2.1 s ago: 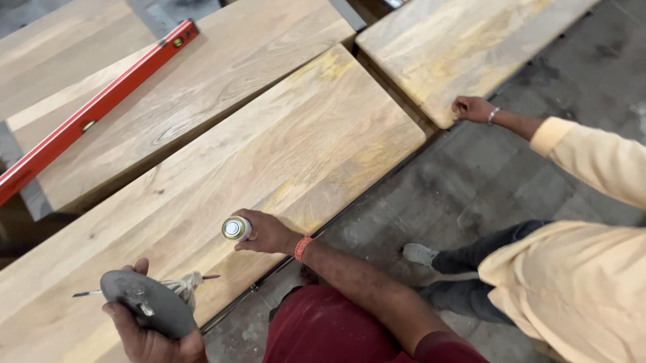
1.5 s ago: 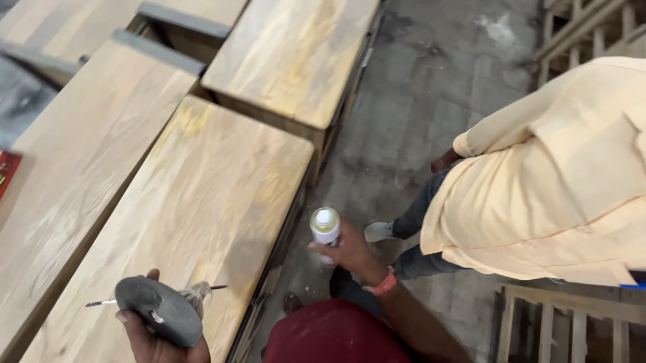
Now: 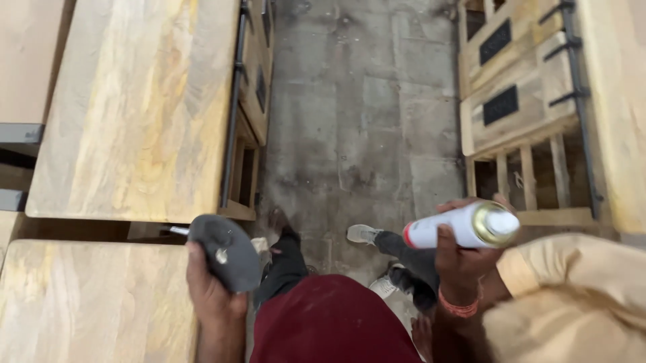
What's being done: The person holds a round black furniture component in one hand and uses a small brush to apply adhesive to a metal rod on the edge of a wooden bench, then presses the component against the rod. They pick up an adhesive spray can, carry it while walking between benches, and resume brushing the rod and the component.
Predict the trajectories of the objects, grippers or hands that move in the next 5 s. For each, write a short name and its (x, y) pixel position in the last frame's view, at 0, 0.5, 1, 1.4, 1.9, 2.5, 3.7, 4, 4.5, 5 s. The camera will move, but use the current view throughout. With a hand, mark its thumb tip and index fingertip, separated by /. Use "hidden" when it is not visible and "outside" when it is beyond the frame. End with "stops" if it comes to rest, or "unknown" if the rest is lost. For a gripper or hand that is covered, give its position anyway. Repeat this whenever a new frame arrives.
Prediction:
round black disc with rag underneath: (225, 253) (284, 7) outside outside outside outside (433, 73) (431, 90) (421, 94) (418, 87)
white spray can: (459, 227) (410, 17) outside outside outside outside outside (379, 30) (388, 43) (400, 60)
thin red-handled paintbrush: (186, 232) outside outside outside (273, 6) (351, 14) (464, 90) (464, 103) (452, 109) (448, 106)
left hand: (186, 247)/(208, 225) outside outside outside outside (347, 3)/(334, 4) (455, 82)/(445, 91) (452, 97)/(442, 104) (445, 102)/(431, 107) (440, 96)/(430, 104)
right hand: (441, 225)/(497, 202) (397, 19)/outside outside outside outside outside (408, 4)/(393, 39) (375, 41)/(369, 84) (395, 64)/(397, 78) (410, 66)/(414, 81)

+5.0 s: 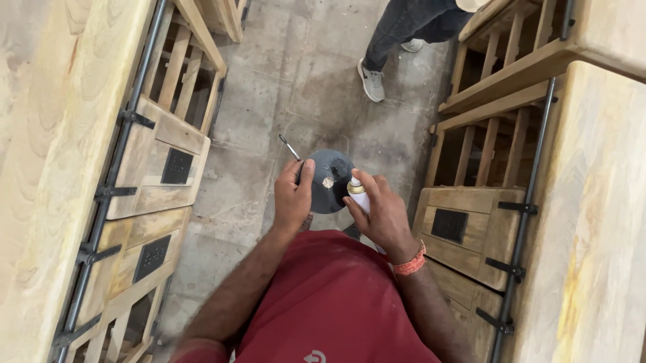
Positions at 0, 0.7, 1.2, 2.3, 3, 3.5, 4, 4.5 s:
round black disc with rag underneath: (328, 183) (326, 183) (323, 192) (347, 236) (395, 239) (416, 239) (386, 238) (372, 241)
white spray can: (363, 204) (362, 206) (383, 218) (582, 344) (570, 356) (602, 330) (557, 287) (566, 309)
thin red-handled paintbrush: (296, 154) (293, 155) (289, 163) (324, 203) (389, 202) (415, 199) (380, 198) (361, 206)
left hand: (310, 162)/(312, 166) (308, 163)/(312, 170) (303, 173)/(307, 175) (331, 213)/(338, 214) (392, 212)/(396, 219) (416, 209)/(420, 216) (383, 209)/(389, 214) (365, 215)/(372, 218)
right hand: (345, 201)/(357, 170) (346, 205)/(360, 174) (366, 214)/(392, 183) (572, 324)/(612, 351) (530, 332)/(562, 355) (522, 329)/outside (519, 289)/(549, 304) (529, 286)/(557, 305)

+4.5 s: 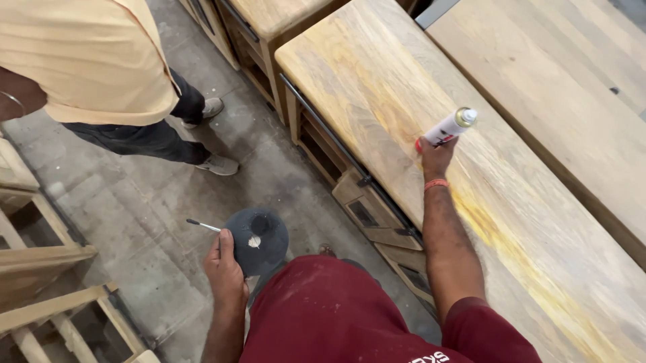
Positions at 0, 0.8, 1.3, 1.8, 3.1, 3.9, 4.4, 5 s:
round black disc with rag underneath: (254, 242) (312, 236) (316, 249) (288, 233) (265, 221) stops
white spray can: (446, 130) (391, 146) stops
thin red-handled paintbrush: (214, 229) (280, 200) (293, 202) (365, 206) (313, 262) (321, 268) (333, 260) (323, 269)
left hand: (223, 233)/(238, 226) (284, 212)/(301, 210) (294, 220)/(314, 223) (262, 210)/(282, 209) (256, 201)/(264, 201) stops
right hand: (424, 135)/(453, 127) (322, 212)/(321, 189) (304, 230)/(289, 210) (344, 183)/(344, 178) (294, 235)/(291, 228) (302, 243)/(294, 236) (301, 233)/(305, 226) (306, 243)/(300, 239)

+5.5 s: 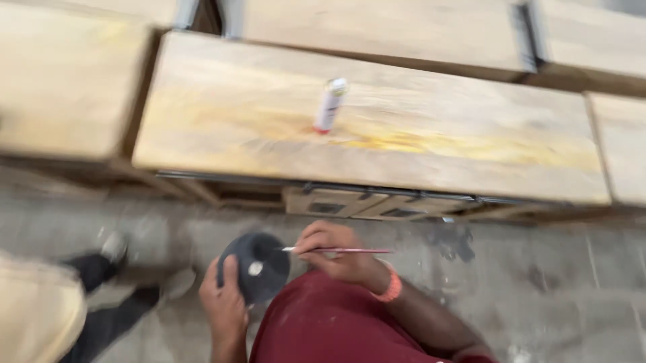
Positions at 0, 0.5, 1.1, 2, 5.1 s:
round black disc with rag underneath: (254, 268) (253, 257) (232, 254) (221, 273) (221, 279)
thin red-handled paintbrush: (335, 250) (339, 251) (596, 226) hidden hidden
left hand: (231, 259)/(237, 258) (231, 243)/(238, 241) (209, 238)/(218, 235) (194, 260)/(208, 254) (195, 269)/(204, 261)
right hand: (302, 256)/(299, 247) (306, 254)/(304, 246) (540, 186)/outside unknown

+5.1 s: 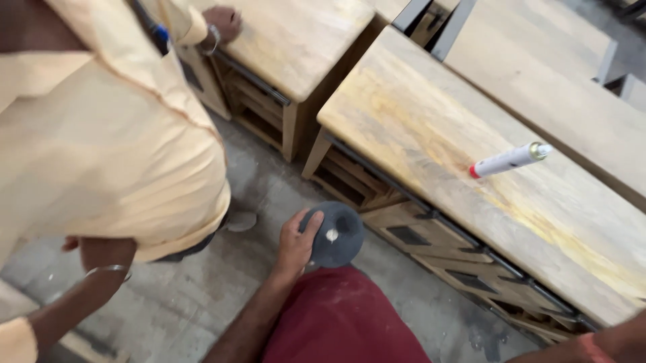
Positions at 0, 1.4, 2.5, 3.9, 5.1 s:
round black disc with rag underneath: (332, 235) (327, 219) (321, 216) (379, 162) (407, 155)
thin red-handled paintbrush: hidden (562, 49) (562, 47) (418, 303) (422, 274)
left hand: (321, 214)/(325, 212) (315, 198)/(322, 200) (309, 195)/(316, 197) (370, 139)/(374, 147) (403, 129)/(399, 134)
right hand: (609, 257)/(631, 257) (551, 37)/(592, 16) (552, 47)/(578, 38) (421, 289)/(422, 279) (420, 255)/(426, 257)

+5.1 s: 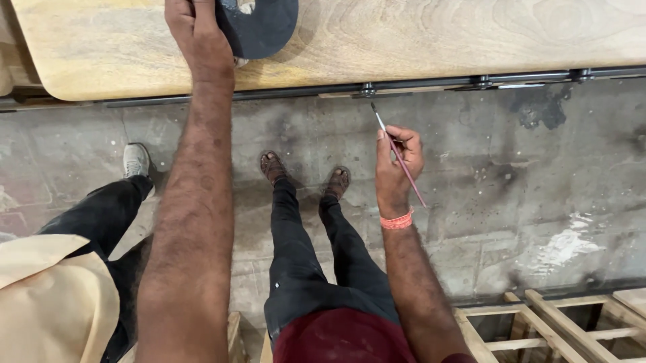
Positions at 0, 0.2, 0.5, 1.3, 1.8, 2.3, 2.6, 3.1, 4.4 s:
thin red-handled paintbrush: (398, 155) (397, 151) (394, 150) (393, 152) (391, 154) (387, 153) (391, 152) (391, 153) (381, 152)
left hand: outside outside outside outside outside outside outside outside outside/(214, 12)
right hand: (381, 133)/(389, 130) (379, 130)/(389, 127) (378, 129)/(387, 126) (377, 130)/(386, 125) (375, 131)/(384, 127) (371, 131)/(379, 127) (375, 131)/(383, 128) (375, 130)/(384, 127) (368, 129)/(376, 126)

